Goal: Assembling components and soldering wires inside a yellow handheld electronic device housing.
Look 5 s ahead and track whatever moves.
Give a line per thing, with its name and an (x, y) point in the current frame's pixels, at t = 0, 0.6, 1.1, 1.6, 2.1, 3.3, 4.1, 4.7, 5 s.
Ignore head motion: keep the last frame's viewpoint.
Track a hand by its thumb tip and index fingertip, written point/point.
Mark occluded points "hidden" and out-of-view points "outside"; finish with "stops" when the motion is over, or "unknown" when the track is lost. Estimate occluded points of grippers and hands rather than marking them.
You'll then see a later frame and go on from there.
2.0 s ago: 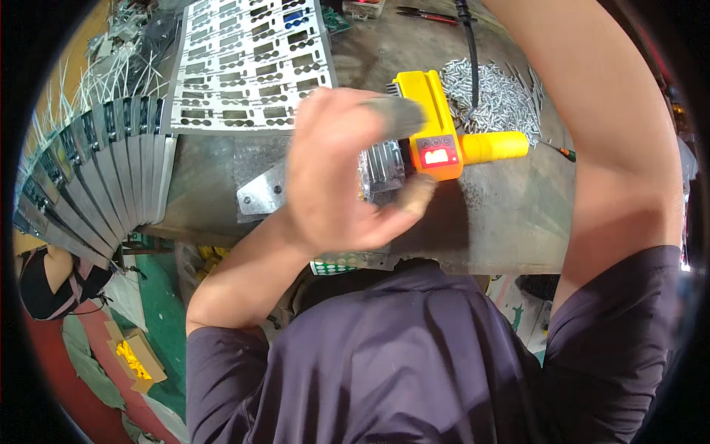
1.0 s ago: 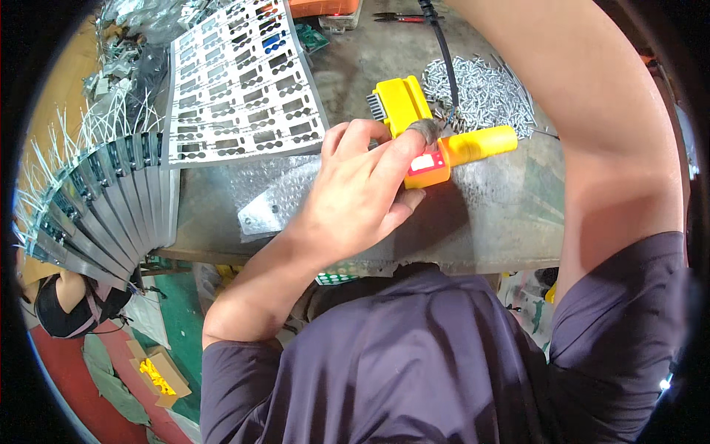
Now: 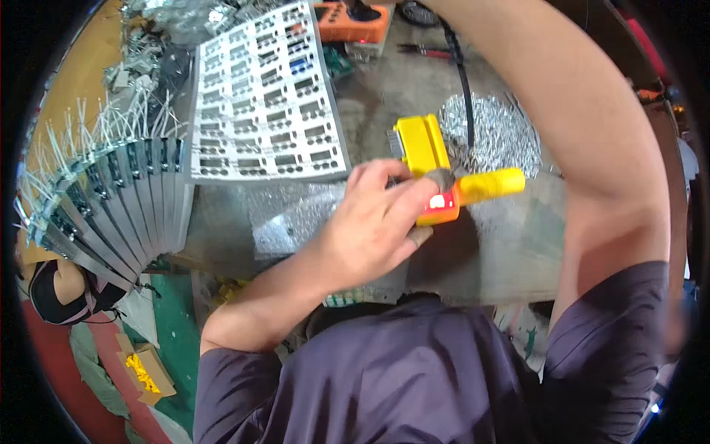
yellow handheld device with circuit board and metal blade: (394, 200) (401, 196) (402, 198) (398, 200) (408, 185) (435, 258) (438, 243) (444, 240) (455, 244)
yellow housing cover with red label: (440, 174) (442, 171) (443, 172) (442, 171) (448, 167) (593, 122) (594, 131) stops
black power cord with plug: (453, 44) (463, 61) (463, 59) (465, 66) (468, 48) (573, 242) stops
left hand: (421, 233)/(441, 188) (417, 229)/(439, 183) (416, 227)/(442, 178) (417, 225)/(450, 183) (423, 217)/(446, 173) (400, 276)/(411, 234) (421, 261)/(419, 200) (414, 273)/(434, 214) (428, 266)/(440, 211)
right hand: outside outside (379, 2)/(371, 1) (373, 15)/(364, 13) outside (601, 159)/(603, 133) (592, 75)/(592, 58) unknown

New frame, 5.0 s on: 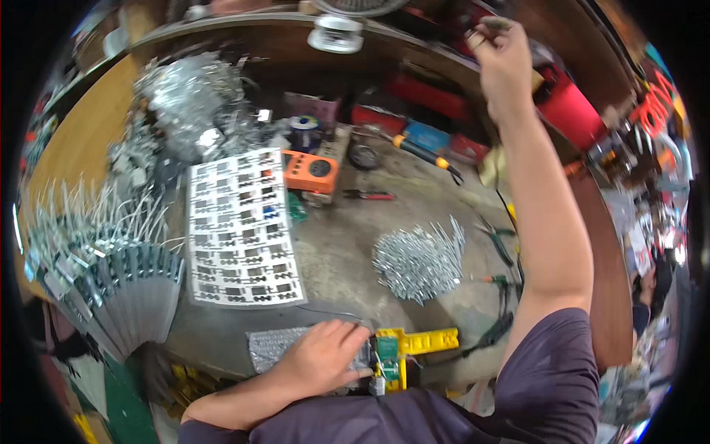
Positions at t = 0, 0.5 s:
yellow handheld device with circuit board and metal blade: (380, 353) (349, 356)
left hand: (362, 372)/(364, 331) (331, 373)/(327, 334)
right hand: (469, 33)/(480, 22) (644, 232)/(648, 222)

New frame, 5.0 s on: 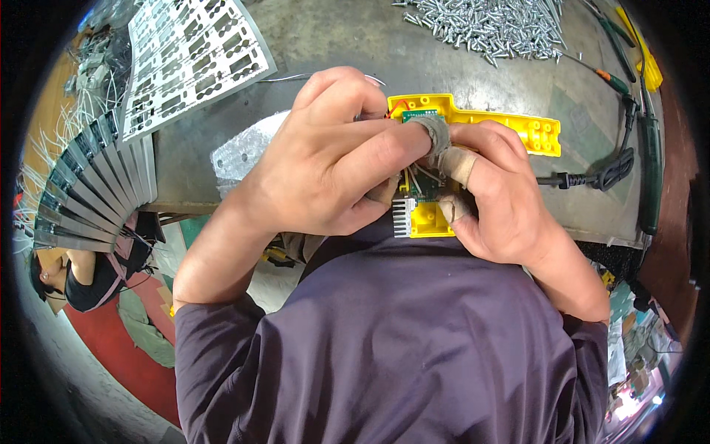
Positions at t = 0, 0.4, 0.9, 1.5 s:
left hand: (378, 174)/(406, 149) (375, 170)/(408, 136) (350, 161)/(390, 82) (361, 164)/(404, 93)
right hand: (447, 198)/(436, 156) (448, 204)/(433, 146) (451, 203)/(433, 149) (550, 176)/(566, 136)

